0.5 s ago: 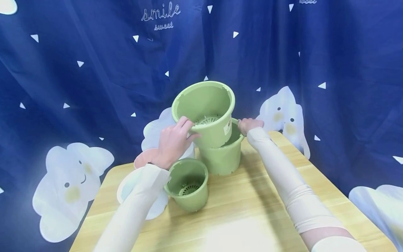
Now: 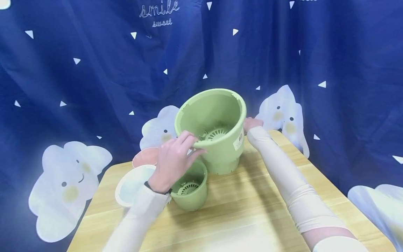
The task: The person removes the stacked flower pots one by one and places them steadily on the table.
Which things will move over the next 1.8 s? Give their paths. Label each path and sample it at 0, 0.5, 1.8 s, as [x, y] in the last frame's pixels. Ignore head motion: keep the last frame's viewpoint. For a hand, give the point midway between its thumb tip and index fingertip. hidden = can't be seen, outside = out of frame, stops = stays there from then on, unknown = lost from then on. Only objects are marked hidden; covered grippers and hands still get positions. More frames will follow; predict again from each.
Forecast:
green plastic flower pot with label: [213, 127] [232, 159] [242, 184]
left hand: [201, 149] [214, 180] [228, 203]

